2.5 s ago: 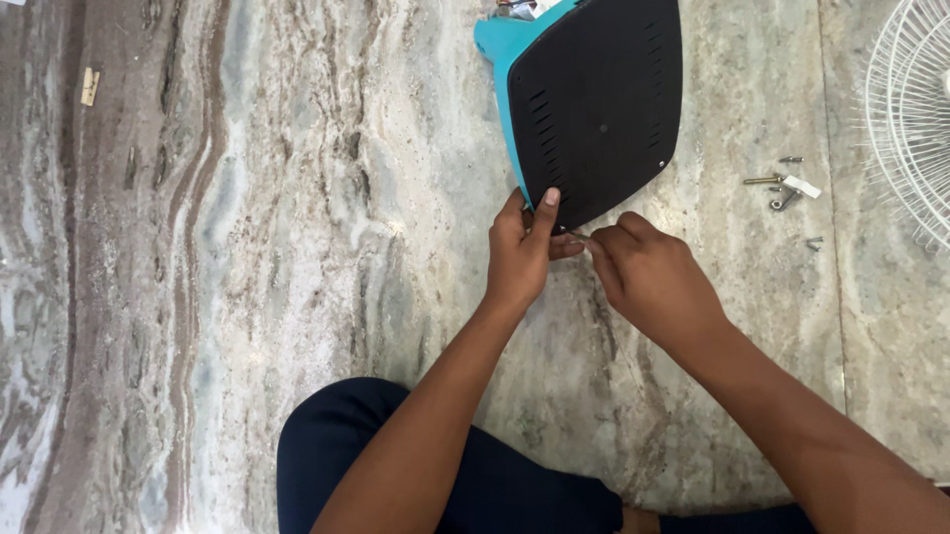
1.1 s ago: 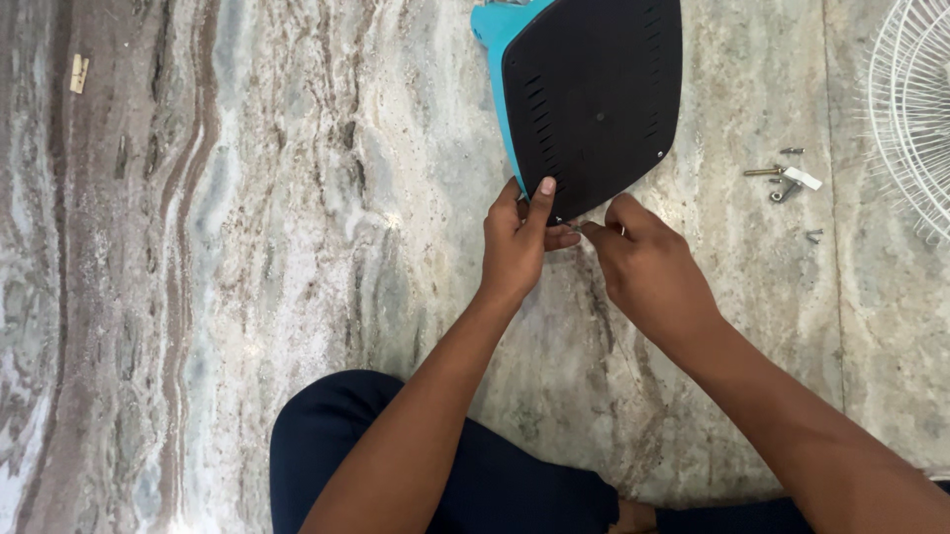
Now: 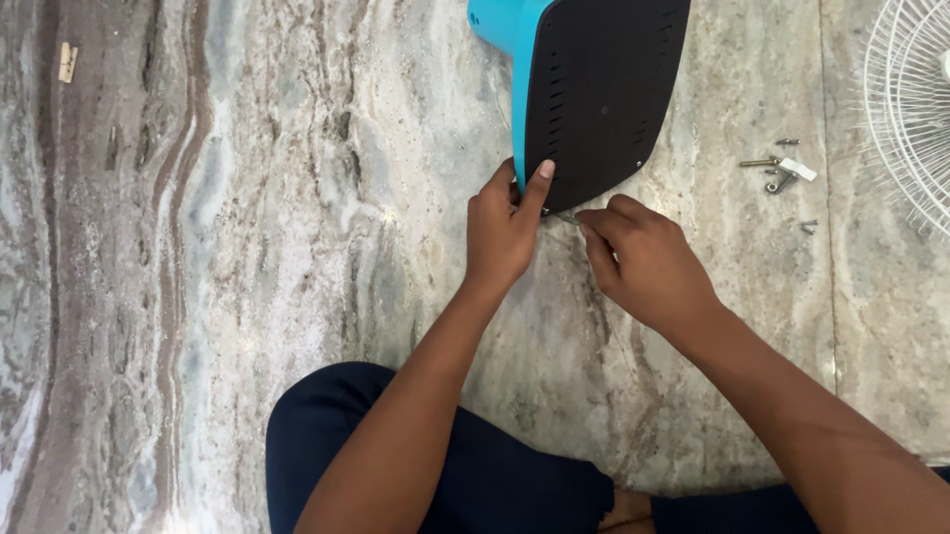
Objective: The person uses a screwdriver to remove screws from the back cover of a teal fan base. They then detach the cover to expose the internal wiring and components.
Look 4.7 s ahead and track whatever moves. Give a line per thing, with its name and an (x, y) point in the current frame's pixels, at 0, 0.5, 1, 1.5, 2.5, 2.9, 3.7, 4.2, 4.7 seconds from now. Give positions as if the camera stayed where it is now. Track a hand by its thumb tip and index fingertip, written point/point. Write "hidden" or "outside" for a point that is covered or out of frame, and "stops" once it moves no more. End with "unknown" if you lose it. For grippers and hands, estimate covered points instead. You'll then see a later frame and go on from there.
green screwdriver: (576, 223) (588, 228) (589, 228) (579, 225) (586, 231) (586, 229) (606, 219) (611, 223) (678, 180)
small silver screw: (545, 211) (547, 212) (547, 212) (547, 212) (546, 213) (547, 215) (576, 204) (580, 206) hidden
left hand: (549, 161)/(543, 186) (549, 163)/(545, 177) (549, 163)/(545, 172) (549, 165)/(544, 175) (550, 164)/(546, 179) (550, 166)/(546, 177) (572, 179)/(560, 170) (582, 183)/(564, 172) (540, 163)/(534, 172)
right hand: (591, 235)/(580, 221) (583, 239)/(587, 229) (576, 242)/(586, 223) (580, 239)/(583, 226) (586, 240)/(589, 227) (582, 234)/(593, 232) (573, 237)/(590, 213) (586, 232)/(583, 207) (661, 210)/(665, 196)

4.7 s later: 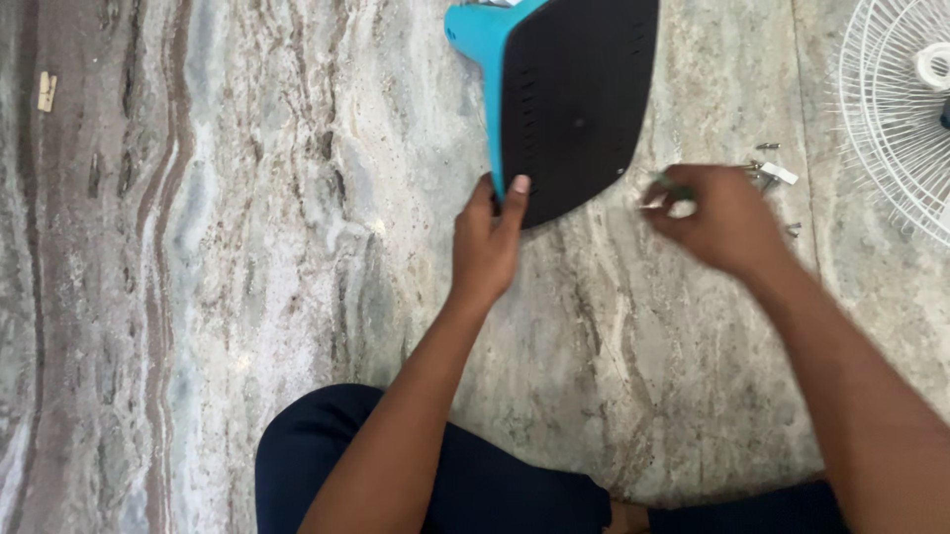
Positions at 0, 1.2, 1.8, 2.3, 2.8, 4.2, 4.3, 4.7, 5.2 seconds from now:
teal fan base with black cover: (573, 107) (546, 105) (469, 75) (457, 69) (458, 69) (478, 77) stops
green screwdriver: (663, 188) (670, 155) (662, 142) (654, 150) (641, 150) (629, 157) (628, 158) (624, 151) (618, 149)
left hand: (524, 177)/(521, 185) (532, 185)/(503, 157) (477, 158)/(452, 142) (469, 153)/(465, 146) (472, 151)/(468, 145) (484, 157)/(473, 146) stops
right hand: (648, 218)/(651, 205) (684, 180)/(663, 151) (679, 160)/(656, 136) (657, 155)/(636, 140) (649, 140)/(625, 140) (639, 157)/(641, 165) (636, 156)/(638, 157) (630, 160)/(631, 149) (633, 166)/(620, 148)

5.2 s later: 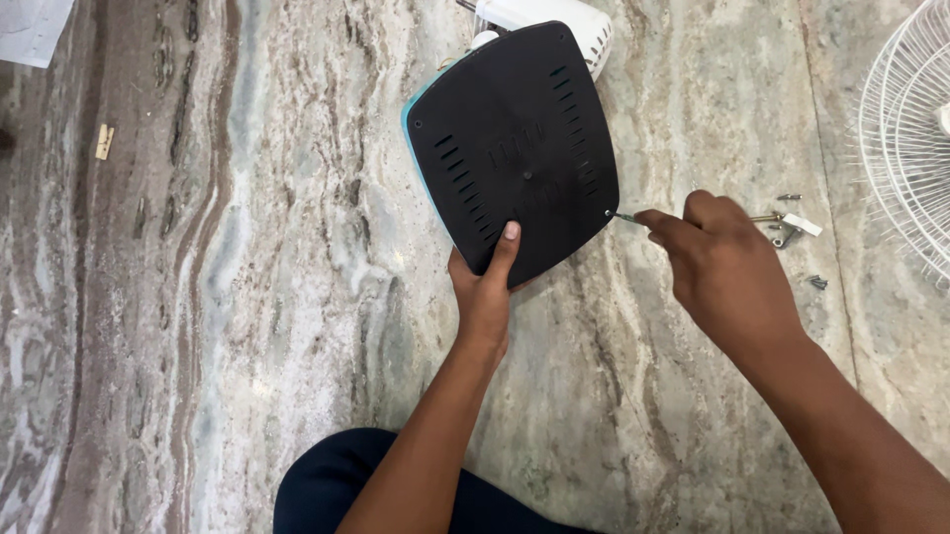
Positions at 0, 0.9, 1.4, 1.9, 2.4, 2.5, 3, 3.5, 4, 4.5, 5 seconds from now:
teal fan base with black cover: (512, 154) (510, 152) (514, 152) (519, 156) (537, 163) stops
green screwdriver: (640, 221) (642, 223) (640, 225) (640, 232) (640, 239) (638, 238) (640, 243) (650, 249) (643, 241) (656, 246) (653, 243)
left hand: (514, 227)/(501, 212) (512, 226)/(501, 212) (514, 227)/(507, 216) (520, 227)/(501, 212) (533, 232)/(513, 212) stops
right hand: (655, 238)/(642, 220) (654, 241)/(645, 221) (678, 244)/(647, 216) (646, 243)/(652, 233) (651, 252)/(647, 239) (656, 251)/(643, 236) (646, 247)/(651, 249) (640, 255)/(642, 245) (645, 250)/(643, 238) (643, 253)/(648, 242) (657, 256)/(648, 242)

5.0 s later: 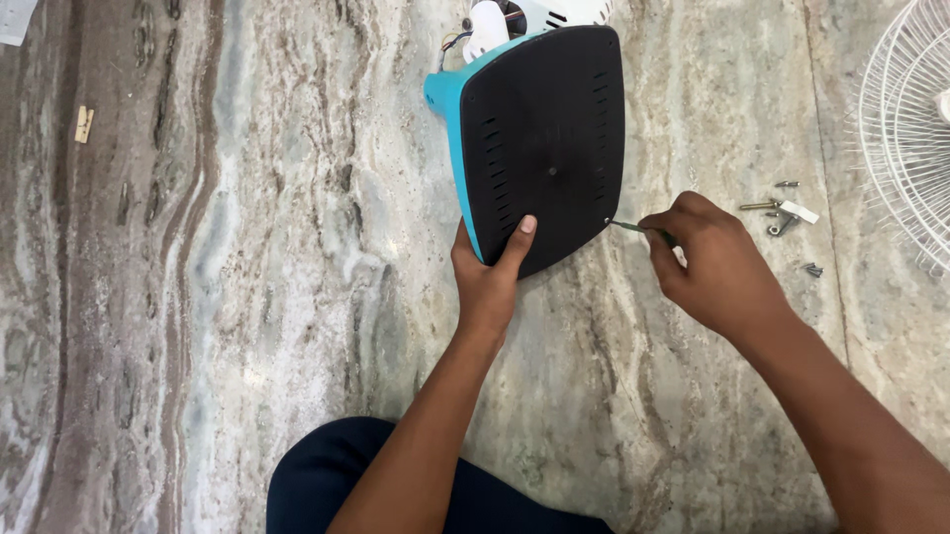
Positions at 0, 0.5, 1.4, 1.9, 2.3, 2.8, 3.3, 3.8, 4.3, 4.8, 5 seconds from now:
teal fan base with black cover: (539, 151) (533, 147) (536, 147) (537, 147) (536, 147) (540, 149) (542, 150) (543, 152) (543, 153) (563, 160) (572, 165)
left hand: (532, 219)/(511, 200) (530, 218)/(508, 200) (532, 218)/(509, 199) (532, 217)/(511, 199) (532, 217)/(511, 201) (534, 219)/(513, 199) (536, 220)/(515, 202) (536, 221)/(515, 202) (536, 221)/(515, 203) (554, 231)/(527, 202) (561, 238)/(531, 206)

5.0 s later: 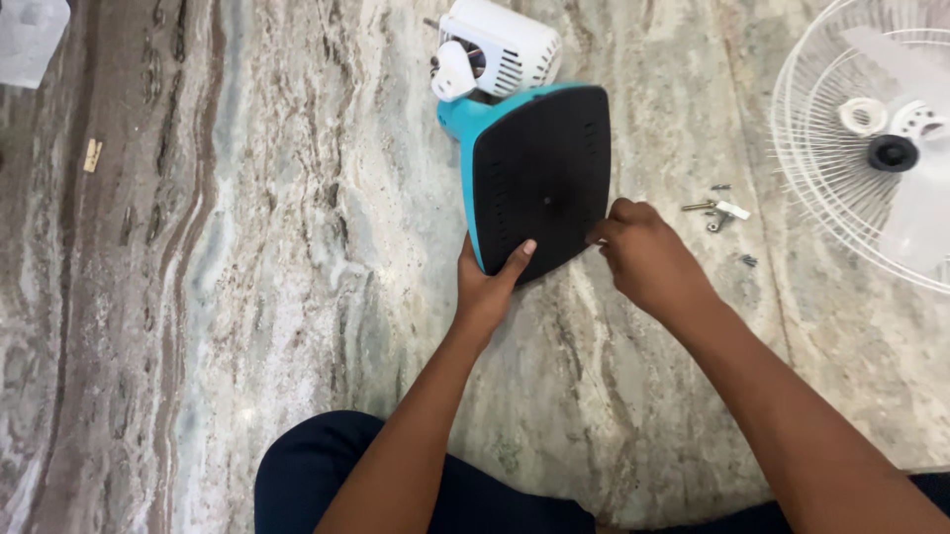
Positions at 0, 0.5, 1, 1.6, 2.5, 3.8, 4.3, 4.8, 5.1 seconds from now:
teal fan base with black cover: (537, 182) (550, 193) (566, 210) (613, 197) (613, 197) (585, 184) (581, 185) stops
green screwdriver: (601, 242) (793, 249) (851, 202) (824, 224) (794, 218) (816, 238) (803, 246) (783, 251) (779, 248)
left hand: (531, 243)/(505, 220) (554, 256)/(525, 231) (575, 272)/(538, 243) (406, 459)/(384, 401) (613, 254)/(555, 229) (598, 235)/(579, 225) (595, 237)/(576, 229) stops
right hand: (605, 249)/(590, 239) (783, 263)/(774, 244) (827, 203)/(817, 185) (823, 229)/(815, 216) (792, 224)/(777, 207) (794, 244)/(790, 234) (807, 238)/(794, 234) (777, 251)/(772, 245) (774, 249)/(767, 241)

